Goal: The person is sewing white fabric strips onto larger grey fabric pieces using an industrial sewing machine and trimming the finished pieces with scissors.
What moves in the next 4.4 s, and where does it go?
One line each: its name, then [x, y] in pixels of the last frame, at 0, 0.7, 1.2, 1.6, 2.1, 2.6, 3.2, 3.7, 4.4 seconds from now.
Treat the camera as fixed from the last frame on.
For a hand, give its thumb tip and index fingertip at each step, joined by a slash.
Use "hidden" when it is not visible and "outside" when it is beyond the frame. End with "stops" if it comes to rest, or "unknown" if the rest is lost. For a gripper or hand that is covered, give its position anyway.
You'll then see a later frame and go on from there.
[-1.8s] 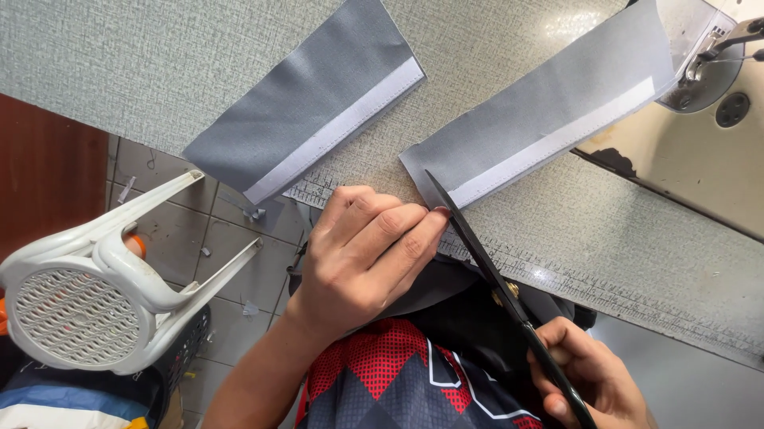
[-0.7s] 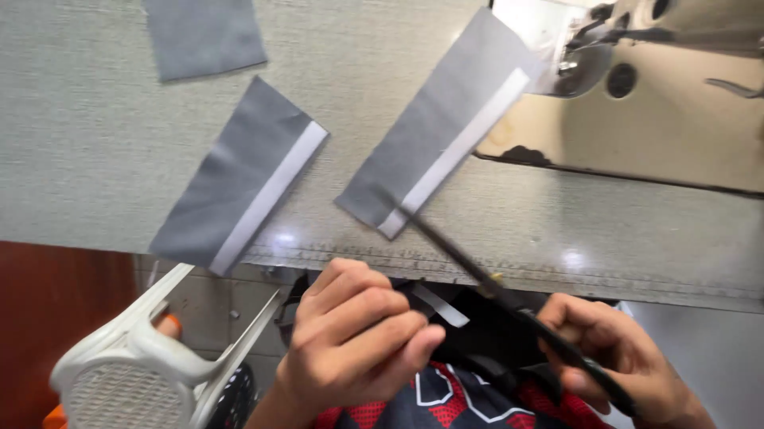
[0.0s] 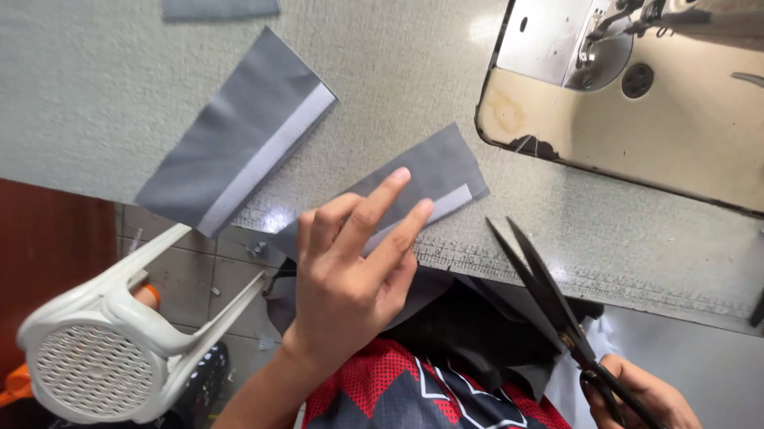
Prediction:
large black scissors: [575, 341] [525, 314] [513, 298] [509, 288] [501, 281] [668, 262] outside stops
grey fabric piece with white strip: [388, 197] [399, 195] [409, 193] [413, 193] [418, 194] [490, 247] [624, 262] [674, 278] [669, 288]
left hand: [399, 230]/[427, 207] [401, 230]/[426, 209] [406, 230]/[431, 211] [410, 231]/[433, 211] [414, 234]/[438, 215] [508, 261]/[466, 248] [586, 151]/[565, 143] [533, 74]/[534, 21] [565, 75]/[570, 31]
right hand: [593, 390]/[599, 393] [534, 397]/[531, 365] [523, 382]/[524, 358] [521, 377]/[524, 356] [513, 366]/[516, 353] [641, 337]/[657, 318] [648, 288]/[643, 260] [685, 311]/[672, 269] [690, 309]/[678, 279]

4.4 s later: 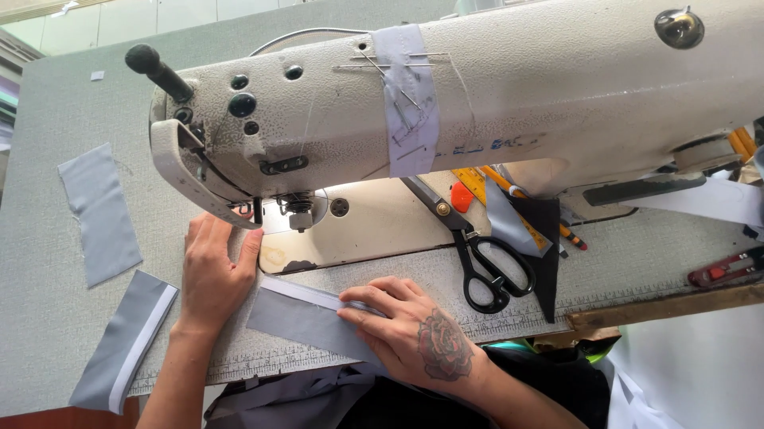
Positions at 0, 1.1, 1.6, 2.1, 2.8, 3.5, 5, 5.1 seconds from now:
grey fabric piece with white strip: [325, 322] [310, 316] [277, 307] [290, 299] [276, 289] [276, 271] [286, 265] [286, 263]
left hand: [256, 234]/[250, 215] [272, 274]/[281, 269] [262, 267]/[265, 271] [282, 284]/[283, 263] [272, 272]/[278, 259] [271, 257]/[274, 230] [269, 189]/[257, 195] [268, 183]/[257, 191]
right hand: [357, 330]/[339, 314] [330, 310]/[328, 286] [281, 357]/[292, 338] [288, 308]/[287, 270] [277, 282]/[291, 264] [278, 265]/[278, 225] [289, 254]/[295, 229] [290, 254]/[296, 228]

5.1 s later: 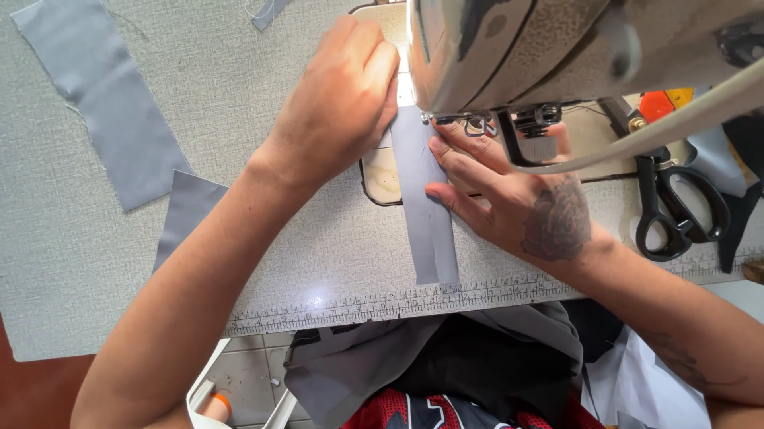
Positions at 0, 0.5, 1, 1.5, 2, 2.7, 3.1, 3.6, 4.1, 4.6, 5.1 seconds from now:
grey fabric piece with white strip: [425, 195] [422, 185] [439, 213] [428, 187] [428, 207] [425, 187] [426, 186] [428, 185] [427, 168] [422, 135] [408, 101]
left hand: [397, 71]/[380, 84] [442, 226]/[413, 216] [474, 265]/[429, 239] [428, 218]/[446, 214] [442, 240]/[438, 256] [419, 240]/[425, 206] [424, 248]/[437, 205] [425, 263]/[439, 205] [423, 253]/[436, 190] [418, 219]/[431, 161] [410, 191]/[425, 134]
right hand: [429, 183]/[438, 146] [431, 188]/[438, 146] [452, 208]/[423, 205] [452, 201]/[438, 205] [461, 180]/[441, 177] [435, 246]/[449, 212] [436, 245]/[451, 220] [438, 241]/[451, 217] [434, 227]/[449, 202] [432, 201]/[448, 176] [440, 183]/[438, 152]

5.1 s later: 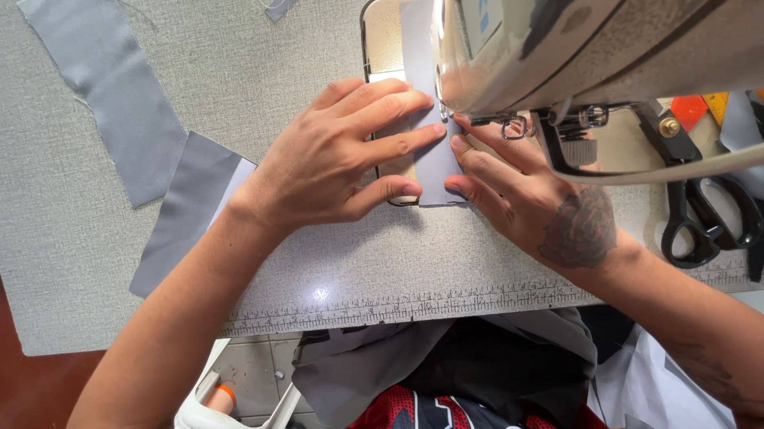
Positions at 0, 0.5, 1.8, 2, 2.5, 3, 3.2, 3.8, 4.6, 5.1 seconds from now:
grey fabric piece with white strip: [426, 100] [432, 112] [420, 45] [419, 27] [421, 54] stops
grey fabric piece with white strip: [191, 205] [191, 205] [191, 205] [191, 205] [226, 251] [419, 303] [421, 303] [433, 312] [425, 294] [430, 275]
left hand: [425, 193]/[442, 134] [435, 255]/[435, 192] [425, 185]/[440, 126] [422, 167]/[435, 107] [301, 288]/[285, 240] [411, 254]/[384, 240] [385, 222]/[392, 220] [356, 221]/[378, 241] [429, 255]/[430, 232] [437, 248]/[436, 204]
right hand: [454, 184]/[454, 152] [462, 210]/[464, 202] [454, 175]/[456, 126] [453, 179]/[459, 121] [495, 219]/[490, 190] [430, 280]/[447, 245] [429, 277]/[440, 245] [452, 265]/[462, 269] [432, 290]/[439, 276] [438, 252]/[452, 226]

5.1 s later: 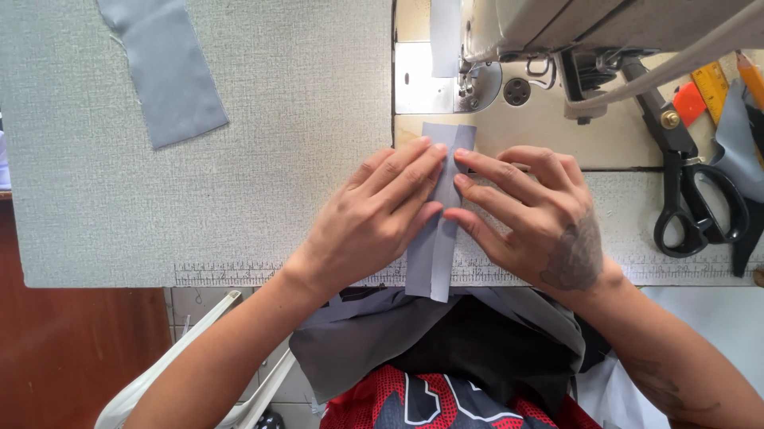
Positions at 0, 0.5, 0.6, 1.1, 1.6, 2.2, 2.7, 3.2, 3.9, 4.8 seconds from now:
grey fabric piece with white strip: [438, 212] [437, 211] [439, 212] [446, 171] [450, 159] [451, 155] [453, 147] [460, 132] [470, 142] [463, 152]
left hand: [443, 203]/[446, 160] [439, 199]/[454, 159] [439, 200]/[455, 157] [438, 165]/[453, 117] [441, 153]/[459, 106] [441, 148]/[458, 104] [441, 142]/[457, 100] [478, 204]/[460, 181] [474, 172]/[472, 150] [466, 195]/[466, 211]
right hand: [443, 208]/[459, 184] [446, 204]/[463, 175] [444, 207]/[463, 175] [444, 168]/[463, 126] [451, 159]/[468, 115] [454, 153]/[468, 113] [454, 148]/[469, 107] [475, 143]/[474, 115] [476, 147]/[452, 149] [480, 147]/[468, 137]

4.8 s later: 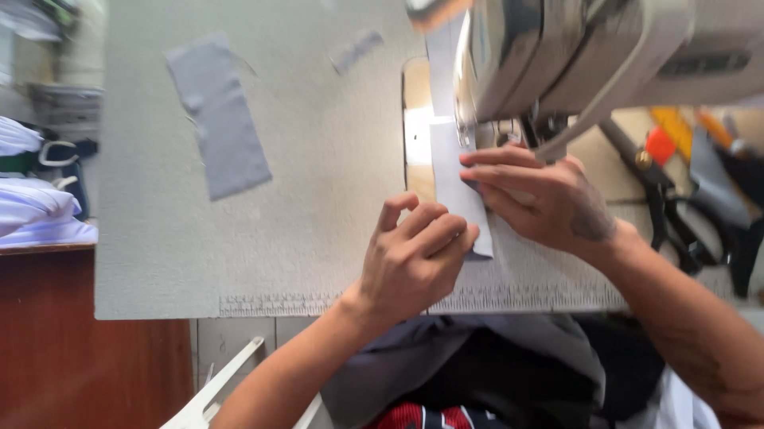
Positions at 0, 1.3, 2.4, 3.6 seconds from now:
grey fabric piece with white strip: [460, 191] [459, 183] [452, 122] [449, 111]
left hand: [466, 226]/[468, 239] [453, 247]/[466, 207] [456, 199]/[464, 157] [446, 212]/[459, 169]
right hand: [477, 188]/[467, 180] [469, 234]/[483, 227] [472, 184]/[474, 172] [474, 190]/[479, 182]

